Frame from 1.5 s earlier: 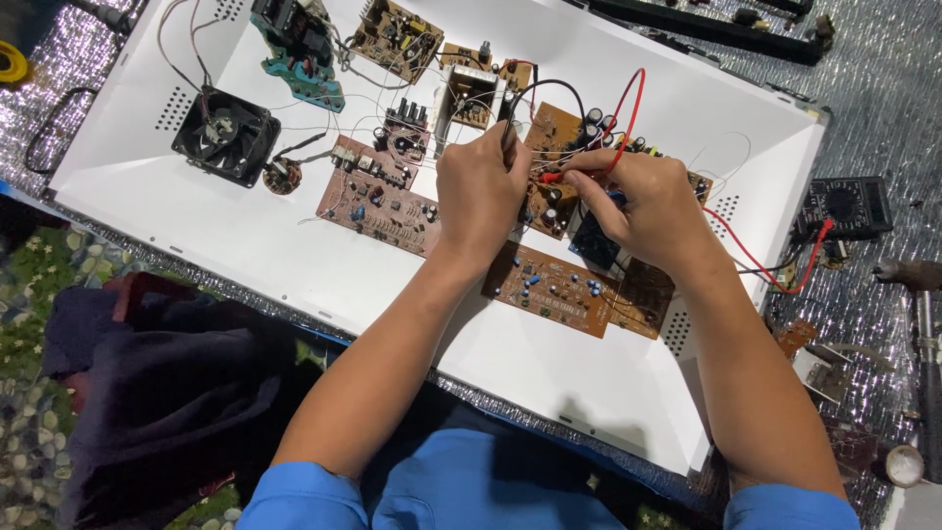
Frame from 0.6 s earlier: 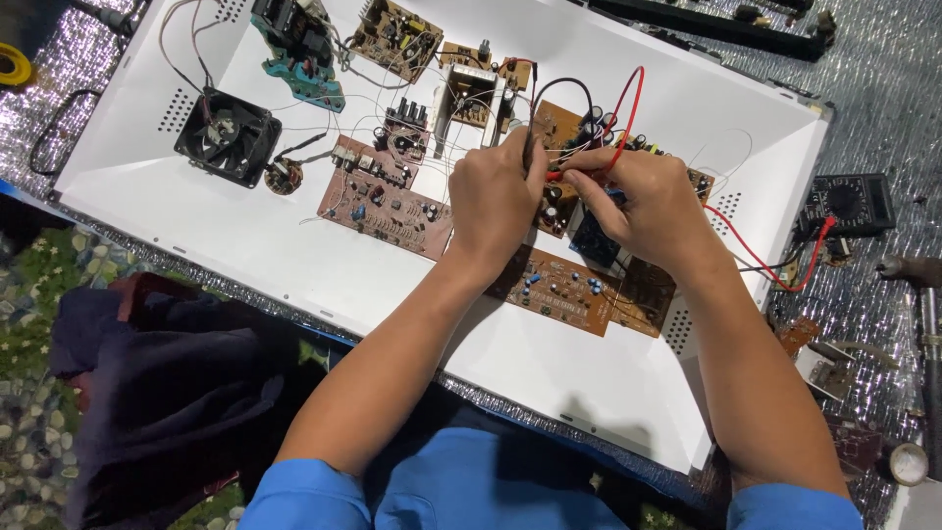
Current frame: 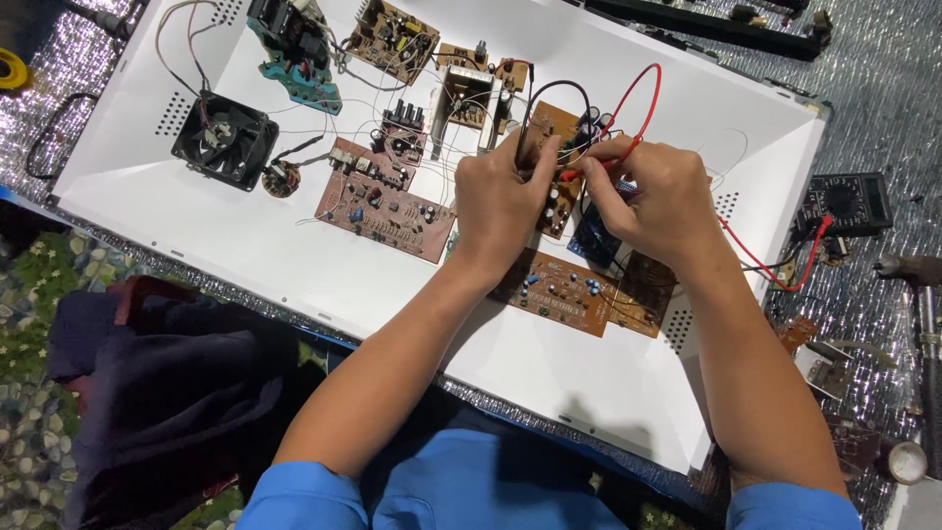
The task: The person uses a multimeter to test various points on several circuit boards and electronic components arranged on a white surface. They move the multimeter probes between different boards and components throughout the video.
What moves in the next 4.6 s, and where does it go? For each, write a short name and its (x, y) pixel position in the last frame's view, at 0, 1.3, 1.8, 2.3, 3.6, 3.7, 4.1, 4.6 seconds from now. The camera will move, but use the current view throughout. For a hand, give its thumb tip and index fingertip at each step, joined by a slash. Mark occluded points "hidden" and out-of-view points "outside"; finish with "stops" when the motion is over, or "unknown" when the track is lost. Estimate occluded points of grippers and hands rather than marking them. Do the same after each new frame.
red multimeter probe: (592, 168) (612, 158) (592, 167) stops
right hand: (587, 161)/(586, 159) (610, 143)/(606, 146) (589, 157)/(582, 157) (587, 160)/(584, 158) (587, 157)/(584, 155) (589, 156)/(584, 154) stops

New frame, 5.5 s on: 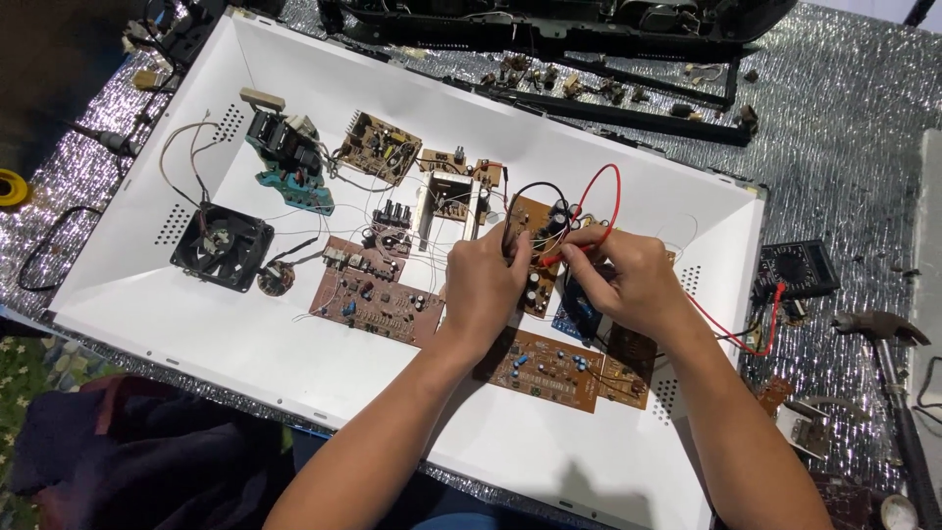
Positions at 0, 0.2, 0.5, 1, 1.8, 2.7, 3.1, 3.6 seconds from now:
red multimeter probe: (568, 253) (568, 256) (577, 249) (567, 257) (566, 256) (568, 253) (579, 326) (531, 419)
black multimeter probe: (506, 240) (505, 243) (506, 240) (510, 243) (503, 242) (511, 254) (433, 330) (376, 444)
left hand: (525, 235)/(517, 271) (525, 235)/(517, 271) (524, 236)/(517, 272) (529, 232)/(519, 271) (519, 238)/(511, 274) (544, 247)/(531, 272) (458, 316)/(467, 325) (399, 418)/(387, 449)
right hand: (569, 248)/(565, 243) (568, 250)/(565, 245) (577, 240)/(572, 235) (564, 252)/(560, 250) (566, 251)/(559, 245) (562, 250)/(558, 241) (599, 309)/(587, 310) (553, 399)/(536, 396)

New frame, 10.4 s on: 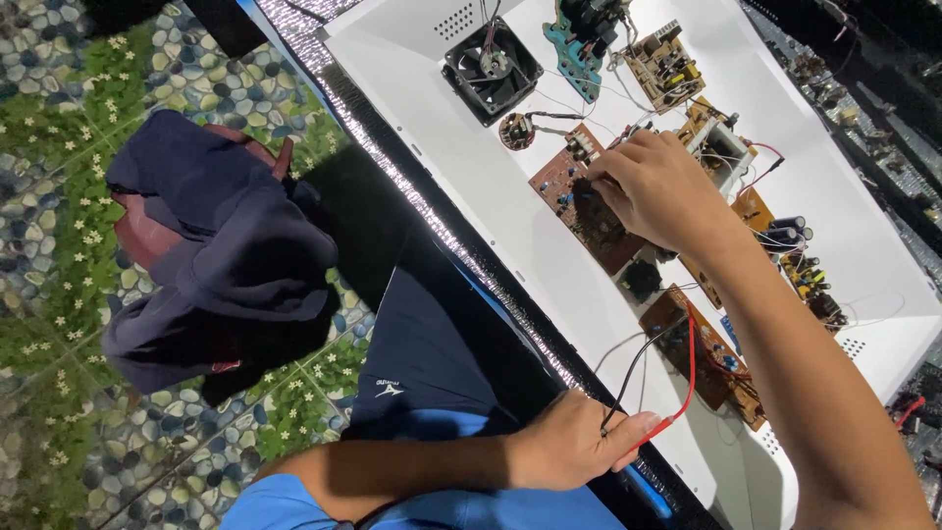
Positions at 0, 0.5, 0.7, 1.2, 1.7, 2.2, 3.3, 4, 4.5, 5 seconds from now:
red multimeter probe: (639, 442) (636, 439) (635, 438) (634, 439) (634, 433) (636, 440) (632, 432) (708, 366) (799, 416) (874, 410)
black multimeter probe: (603, 428) (599, 426) (599, 425) (598, 426) (597, 422) (598, 428) (592, 421) (662, 371) (650, 330) (633, 310)
left hand: (654, 415)/(604, 474) (648, 411)/(602, 469) (648, 410)/(602, 469) (649, 409)/(600, 467) (647, 406)/(600, 465) (650, 414)/(603, 470) (645, 404)/(600, 465) (708, 356)/(662, 407) (698, 322)/(651, 352) (662, 296)/(651, 290)
right hand: (595, 190)/(589, 175) (594, 180)/(583, 179) (597, 178)/(583, 175) (601, 174)/(592, 149) (592, 174)/(589, 166) (593, 203)/(595, 172) (610, 202)/(596, 181) (710, 374)/(705, 383) (837, 388)/(814, 382) (932, 407)/(902, 393)

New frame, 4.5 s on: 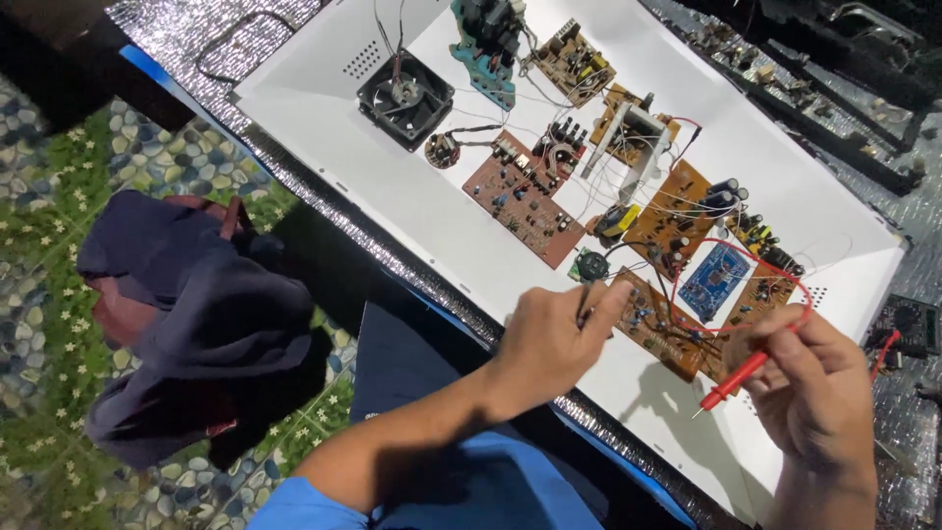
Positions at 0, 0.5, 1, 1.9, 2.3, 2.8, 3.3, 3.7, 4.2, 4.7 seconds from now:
red multimeter probe: (743, 372) (812, 353) (759, 209) (722, 128) (716, 115) (737, 102) (733, 104) (721, 112) (699, 121) (696, 123)
black multimeter probe: (584, 315) (567, 298) (534, 232) (628, 117) (649, 82) (658, 65) (648, 76) (641, 90) (642, 106) (639, 109)
left hand: (624, 299)/(591, 336) (588, 280)/(583, 276) (570, 205)/(558, 206) (670, 84)/(654, 95) (690, 45)/(668, 60) (697, 34)/(674, 67) (676, 48)/(654, 73) (671, 60)/(649, 85) (667, 73)/(650, 99) (678, 98)/(641, 110)
right hand: (773, 338)/(751, 336) (863, 340)/(834, 331) (807, 201)/(795, 202) (728, 116)/(721, 119) (721, 96)/(715, 117) (743, 84)/(735, 98) (737, 86)/(729, 107) (720, 96)/(714, 112) (697, 115)/(696, 114) (689, 121)/(691, 115)

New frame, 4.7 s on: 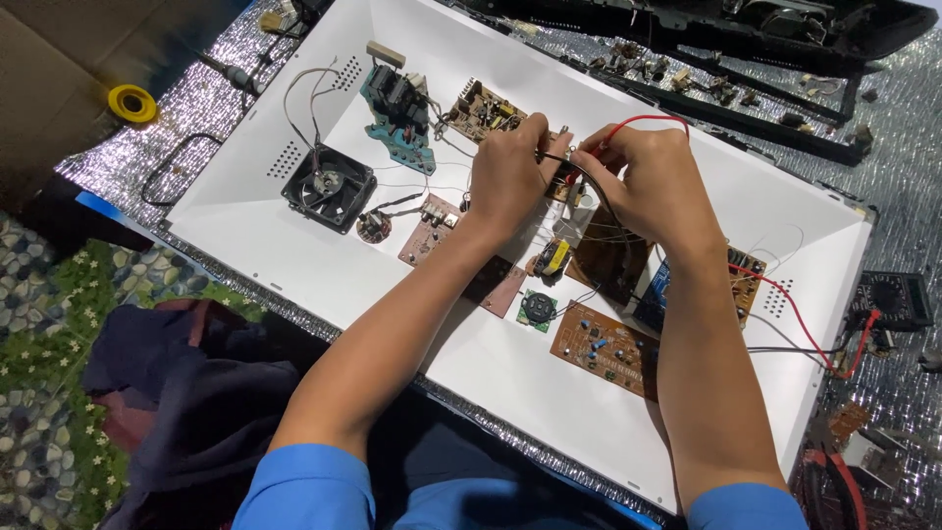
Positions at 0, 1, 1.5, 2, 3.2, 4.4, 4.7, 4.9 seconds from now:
red multimeter probe: (587, 160) (589, 166) (594, 163) (574, 175) stops
black multimeter probe: (539, 153) (548, 182) (546, 181) (540, 185) stops
left hand: (571, 137)/(542, 153) (572, 156)/(552, 182) (567, 152)/(549, 183) (562, 151)/(548, 184) (560, 150)/(550, 169) (556, 152)/(554, 171) (553, 151)/(545, 177) (554, 151)/(547, 175)
right hand: (580, 160)/(582, 153) (577, 161)/(583, 159) (584, 158)/(588, 156) (561, 177)/(566, 171) stops

